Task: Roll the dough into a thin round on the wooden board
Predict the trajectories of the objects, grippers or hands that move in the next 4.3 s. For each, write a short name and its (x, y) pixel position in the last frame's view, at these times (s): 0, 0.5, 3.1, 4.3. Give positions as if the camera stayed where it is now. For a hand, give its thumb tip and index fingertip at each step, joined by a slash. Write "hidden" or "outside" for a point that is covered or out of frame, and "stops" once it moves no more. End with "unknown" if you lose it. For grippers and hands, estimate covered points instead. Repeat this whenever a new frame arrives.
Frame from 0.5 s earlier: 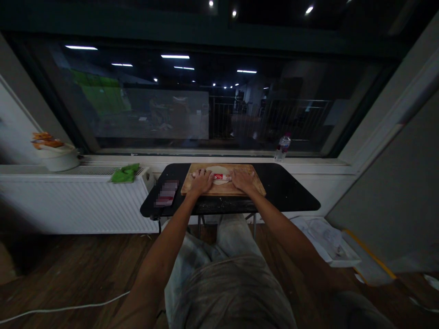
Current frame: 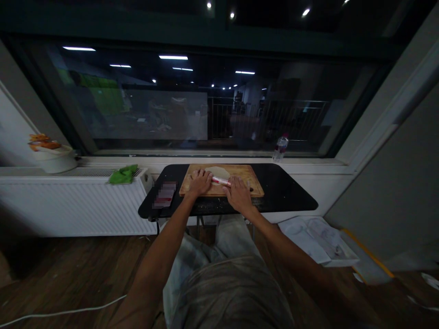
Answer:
right hand: (224, 186)/(230, 176) (226, 178)/(229, 178) (225, 177)/(226, 179) (226, 166)/(227, 170)

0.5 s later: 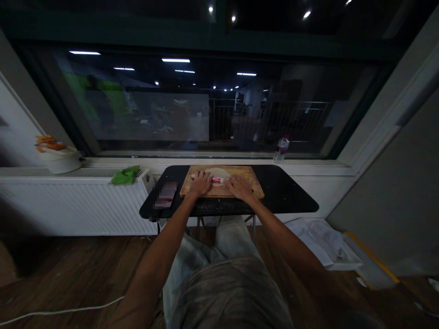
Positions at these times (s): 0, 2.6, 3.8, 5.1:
left hand: (210, 179)/(212, 177) (215, 171)/(213, 172) unknown
right hand: (226, 179)/(229, 179) (225, 178)/(226, 180) (226, 167)/(227, 171) (227, 179)/(229, 177)

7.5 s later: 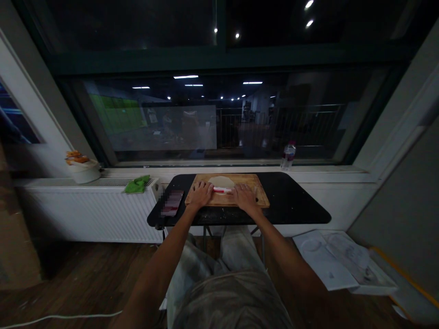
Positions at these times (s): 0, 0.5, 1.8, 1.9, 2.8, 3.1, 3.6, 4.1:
right hand: (233, 189)/(233, 187) (233, 180)/(234, 185) (232, 189)/(235, 185) (232, 187)/(235, 186) (234, 192)/(235, 187) (234, 182)/(233, 182) (231, 175)/(232, 177) (234, 189)/(233, 185)

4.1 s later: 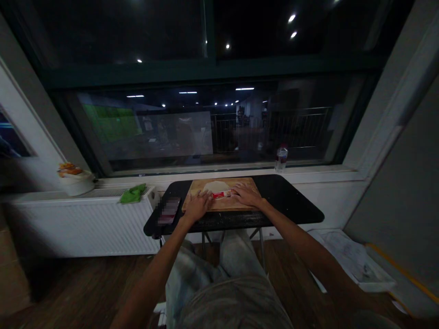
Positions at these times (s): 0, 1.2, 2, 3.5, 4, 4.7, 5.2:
wooden rolling pin with red and white label: (219, 196) (227, 178) (223, 188) (223, 200) (223, 195) (228, 201) (225, 199)
flat round of pale dough: (217, 189) (217, 192) (224, 195) stops
left hand: (209, 197)/(211, 191) (226, 196)/(225, 196) (209, 197)/(212, 195) (209, 202)/(211, 196) (212, 195)/(211, 195) (213, 213)/(222, 202) (208, 205)/(216, 198)
right hand: (231, 194)/(229, 190) (240, 184)/(239, 183) (236, 191)/(234, 185) (238, 199)/(237, 191) (233, 187)/(230, 185) (239, 191)/(236, 187) (237, 188)/(236, 188)

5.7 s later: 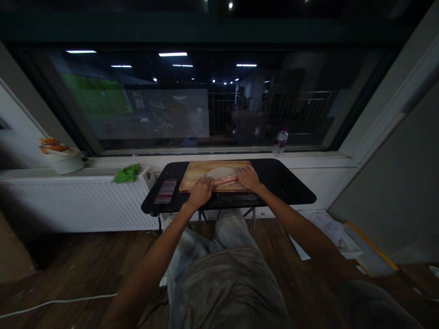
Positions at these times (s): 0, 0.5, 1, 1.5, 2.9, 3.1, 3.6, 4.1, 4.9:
left hand: (212, 183)/(214, 180) (213, 189)/(217, 181) (210, 174)/(211, 172) (207, 179)/(209, 176) (203, 177)/(205, 175) (202, 178)/(204, 174) (207, 176)/(209, 172) (210, 186)/(215, 181) (210, 174)/(211, 171)
right hand: (237, 173)/(235, 171) (241, 177)/(240, 171) (235, 169)/(235, 170) (234, 178)/(237, 175) (236, 186)/(231, 176) (234, 184)/(230, 175) (229, 169)/(227, 166) (234, 174)/(231, 171) unknown

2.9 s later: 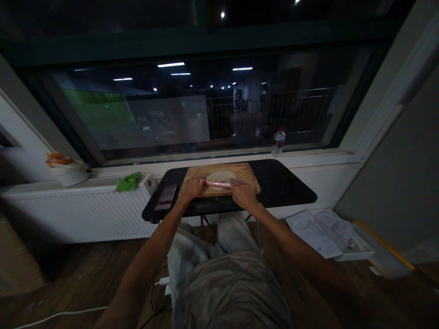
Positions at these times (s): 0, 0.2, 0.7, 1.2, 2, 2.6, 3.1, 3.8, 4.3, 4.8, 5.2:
left hand: (202, 182)/(205, 180) (201, 183)/(203, 179) (206, 181)/(209, 177) (209, 191)/(214, 185) (209, 179)/(210, 176) (209, 180)/(211, 178) (210, 178)/(211, 176) (210, 179)/(212, 179) (210, 178)/(212, 177) (211, 184)/(213, 182) (208, 195)/(216, 185)
right hand: (235, 190)/(230, 179) (233, 188)/(229, 179) (227, 173)/(226, 170) (232, 178)/(229, 174) unknown

